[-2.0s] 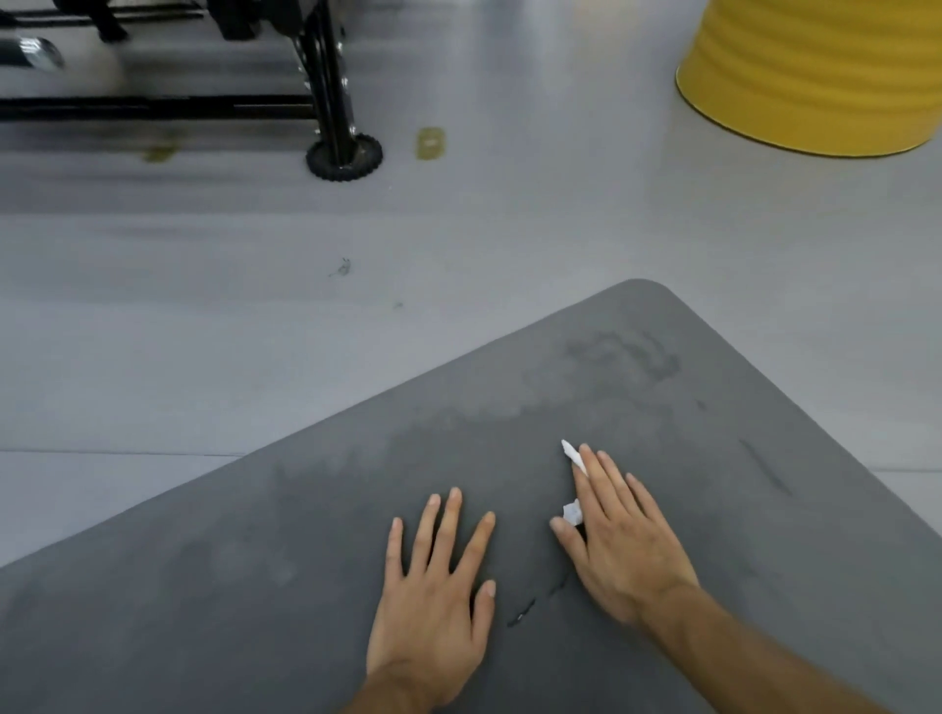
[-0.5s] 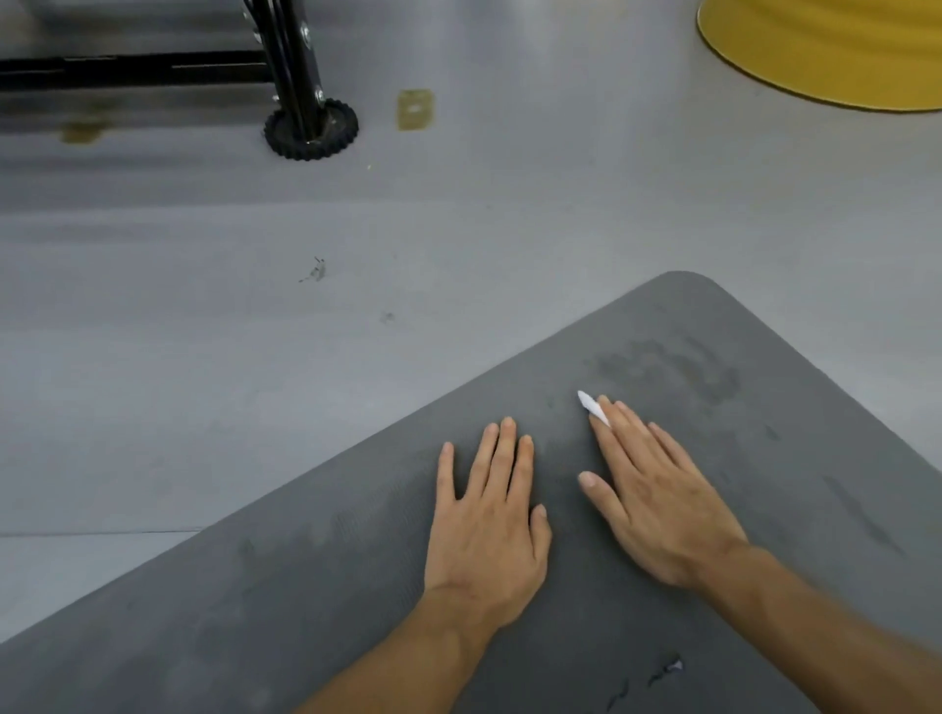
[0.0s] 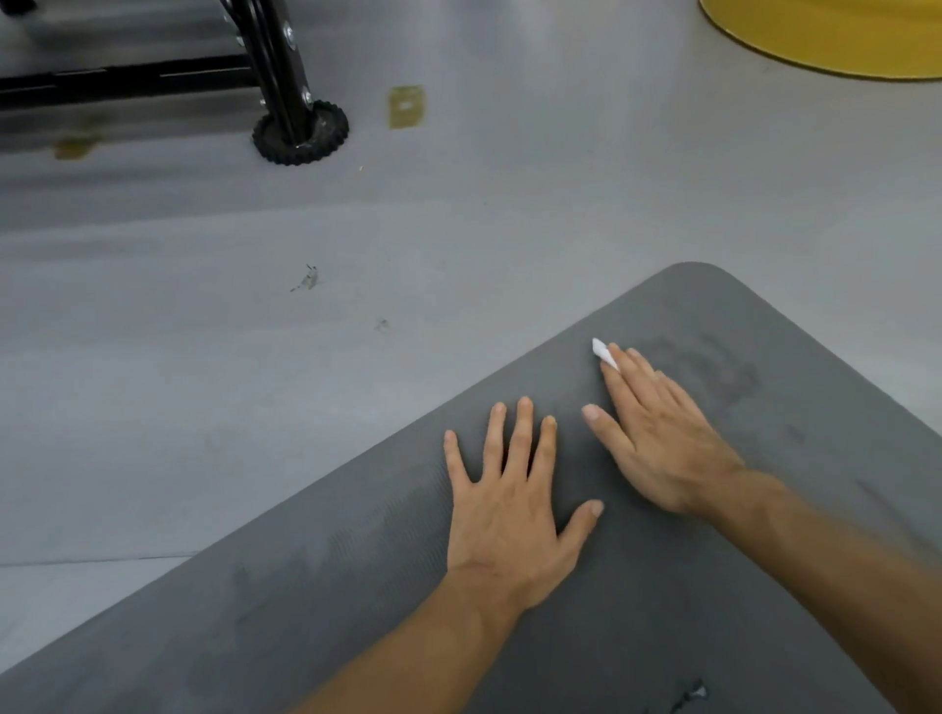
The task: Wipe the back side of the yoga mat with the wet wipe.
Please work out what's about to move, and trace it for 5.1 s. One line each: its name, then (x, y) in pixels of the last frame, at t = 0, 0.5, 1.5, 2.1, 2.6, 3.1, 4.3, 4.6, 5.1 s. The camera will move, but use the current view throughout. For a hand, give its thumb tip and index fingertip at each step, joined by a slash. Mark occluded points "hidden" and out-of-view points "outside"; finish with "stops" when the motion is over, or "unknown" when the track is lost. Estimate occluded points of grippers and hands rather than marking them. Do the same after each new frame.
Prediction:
white wet wipe: (605, 353) (665, 344) (846, 443) (864, 523) outside outside outside outside outside
left hand: (593, 496)/(548, 418) (624, 469)/(579, 395) (685, 506)/(676, 438) (709, 555)/(696, 480) (744, 601)/(732, 519) (790, 687)/(774, 598) outside/(827, 686) outside outside
right hand: (592, 408)/(604, 352) (647, 398)/(670, 343) (821, 499)/(835, 430) (843, 601)/(856, 507) (927, 658)/outside outside outside outside outside

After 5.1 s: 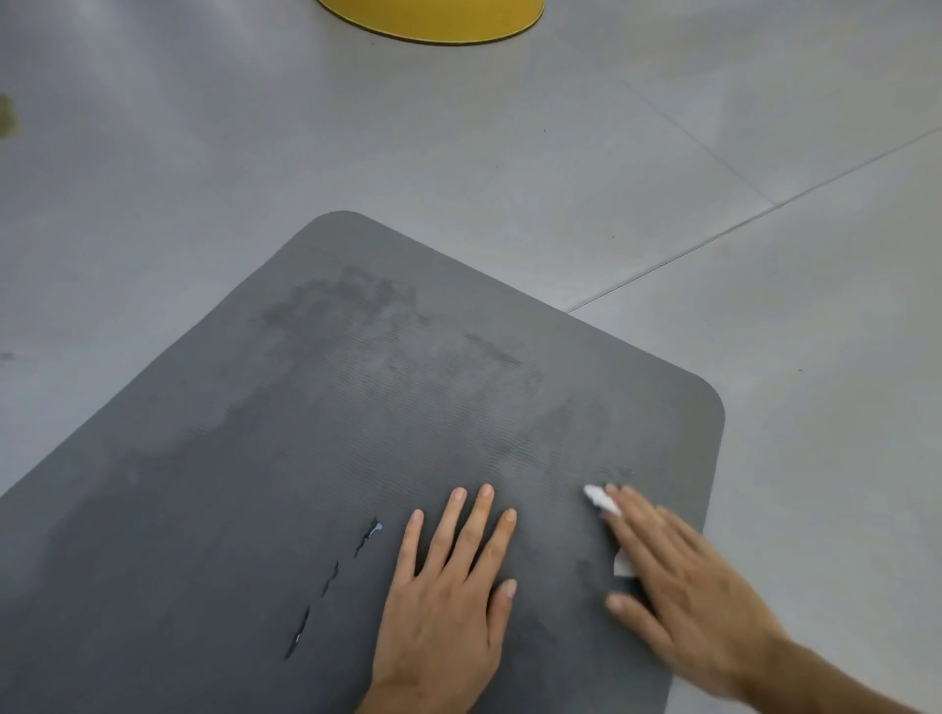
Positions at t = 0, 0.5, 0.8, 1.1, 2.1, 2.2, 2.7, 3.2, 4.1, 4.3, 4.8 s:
white wet wipe: (602, 499) (518, 458) (566, 376) (398, 528) (318, 424) (267, 494) (216, 398) (96, 467) (60, 455) stops
left hand: (503, 584)/(500, 514) (442, 538)/(436, 476) (408, 525)/(401, 464) (356, 514)/(351, 457) (216, 535)/(203, 477) (194, 543)/(181, 486) (115, 538)/(93, 485) (57, 542)/(32, 492) (71, 538)/(21, 491) (69, 538)/(21, 491) (59, 538)/(18, 490)
right hand: (606, 592)/(608, 501) (516, 538)/(524, 456) (543, 427)/(570, 371) (402, 640)/(410, 533) (290, 515)/(329, 422) (233, 627)/(274, 504) (202, 470)/(231, 392) (118, 534)/(107, 459) (99, 510)/(76, 451) stops

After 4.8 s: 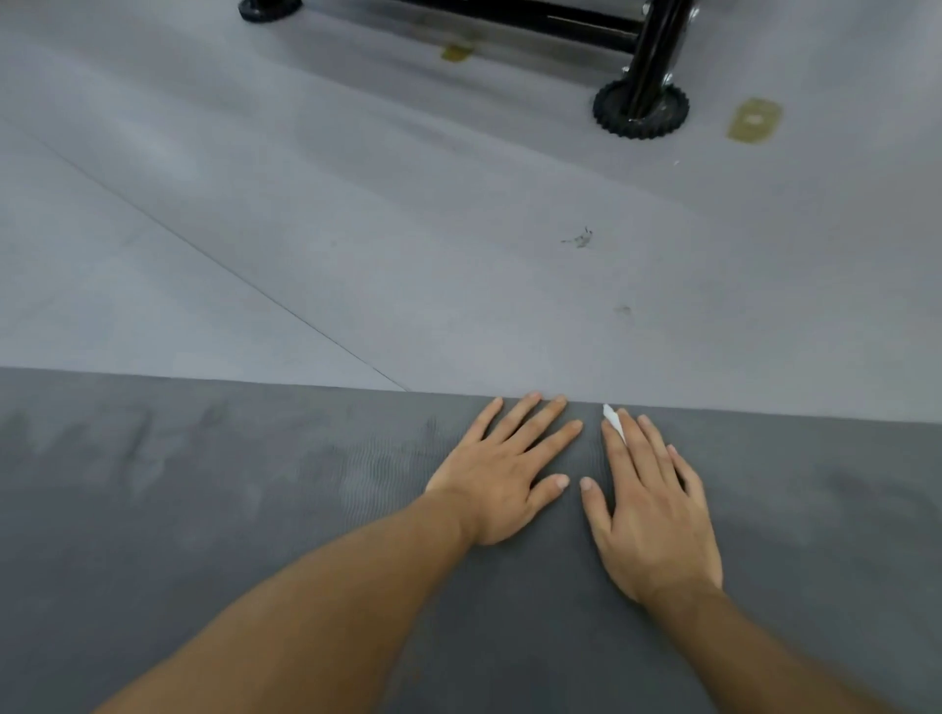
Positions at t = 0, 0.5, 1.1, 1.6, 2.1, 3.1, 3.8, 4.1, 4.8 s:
white wet wipe: (612, 420) (604, 430) (299, 586) (81, 656) outside outside outside outside outside
left hand: (564, 473)/(573, 414) (436, 564)/(447, 493) (175, 686)/(194, 595) outside/(24, 678) outside outside outside outside outside
right hand: (593, 481)/(613, 424) (569, 478)/(612, 430) (260, 654)/(310, 565) outside/(89, 641) outside outside outside outside outside

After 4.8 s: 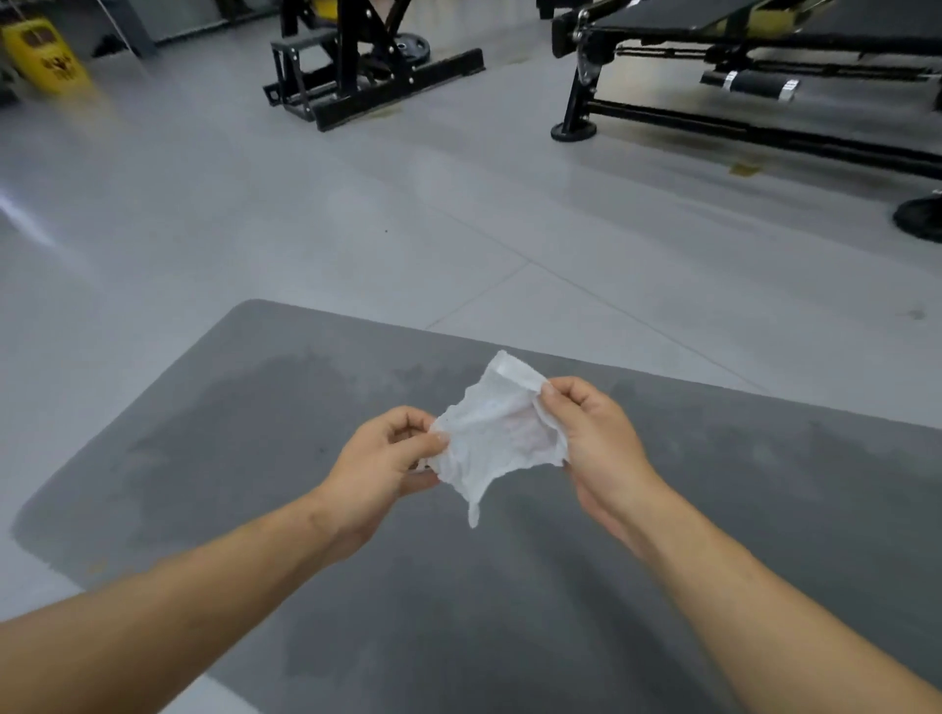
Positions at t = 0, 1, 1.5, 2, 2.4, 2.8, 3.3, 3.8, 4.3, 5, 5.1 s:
white wet wipe: (496, 428) (339, 441) (238, 508) (209, 495) (186, 495) (217, 477) (185, 487) (242, 466) (127, 466) (137, 439) (169, 423)
left hand: (444, 442)/(444, 443) (333, 425)/(373, 434) (218, 498)/(227, 495) (250, 501)/(249, 481) (222, 506)/(208, 482) (257, 495)/(240, 465) (181, 497)/(164, 483) (244, 476)/(238, 449) (122, 474)/(108, 463) (128, 447)/(120, 438) (165, 430)/(159, 414)
right hand: (541, 389)/(530, 404) (340, 441)/(320, 458) (308, 484)/(312, 455) (254, 474)/(252, 446) (272, 478)/(273, 450) (275, 482)/(273, 450) (266, 469)/(271, 430) (266, 448)/(276, 416) stops

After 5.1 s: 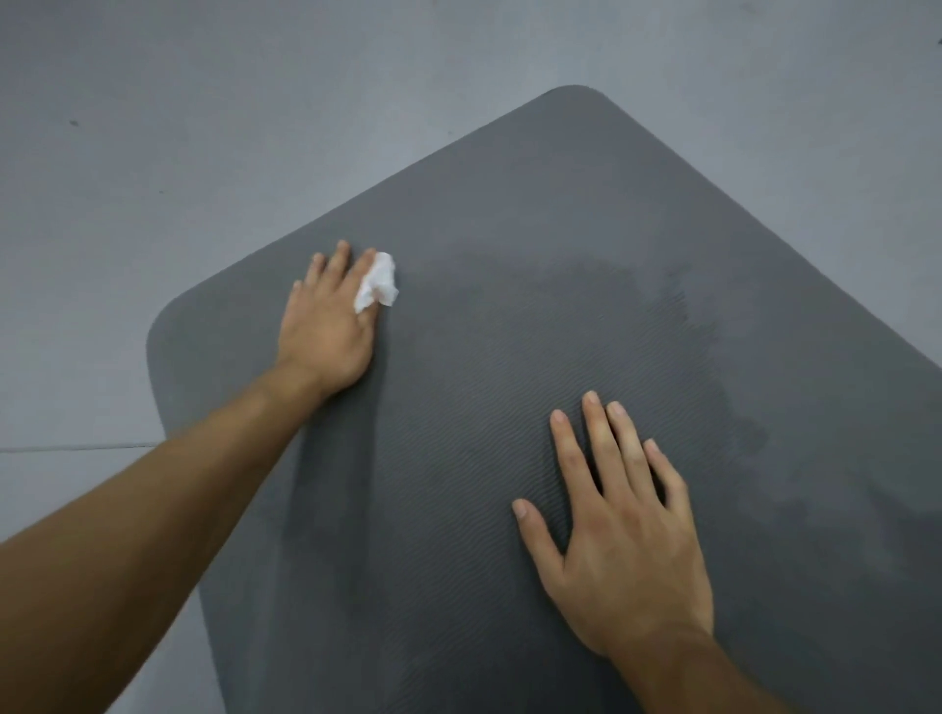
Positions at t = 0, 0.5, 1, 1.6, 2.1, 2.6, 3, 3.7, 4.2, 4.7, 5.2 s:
white wet wipe: (377, 281) (451, 352) (548, 375) (555, 236) (543, 316) (560, 256) (514, 321) (578, 317) (417, 232) (491, 340) (375, 249)
left hand: (368, 296)/(369, 255) (441, 365)/(461, 317) (532, 394)/(571, 344) (543, 251)/(552, 201) (533, 327)/(577, 288) (560, 259)/(574, 214) (513, 340)/(550, 300) (575, 320)/(615, 276) (407, 252)/(401, 216) (498, 350)/(524, 300) (362, 271)/(349, 243)

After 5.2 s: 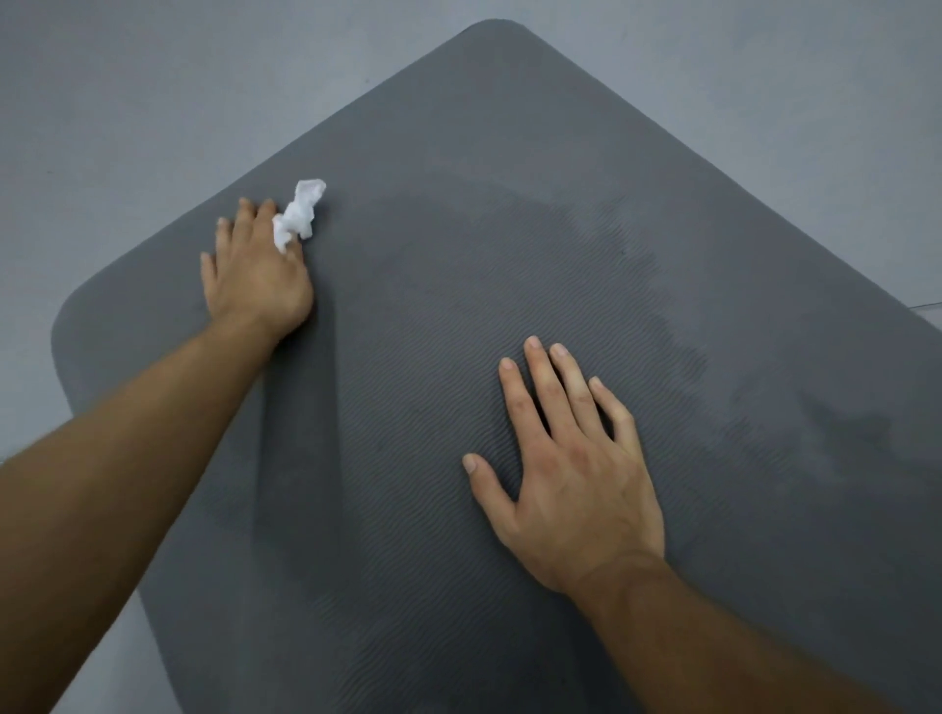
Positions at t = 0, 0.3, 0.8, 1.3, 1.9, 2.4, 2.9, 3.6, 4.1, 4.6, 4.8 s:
white wet wipe: (299, 213) (426, 279) (296, 288) (414, 318) (194, 330) (333, 421) (308, 473) (331, 602) (362, 654) outside outside
left hand: (286, 238)/(269, 209) (429, 293)/(433, 237) (280, 301)/(277, 260) (406, 355)/(423, 293) (166, 369)/(173, 315) (336, 473)/(348, 402) (297, 524)/(318, 453) (333, 688)/(345, 588) (346, 709)/(350, 617) outside outside/(452, 703)
right hand: (477, 449)/(518, 365) (479, 450)/(519, 366) (477, 449)/(518, 365) (478, 450)/(517, 363) (477, 451)/(510, 367) (480, 446)/(510, 365) (398, 571)/(440, 458) outside/(443, 589) outside/(484, 677) outside/(574, 699) outside

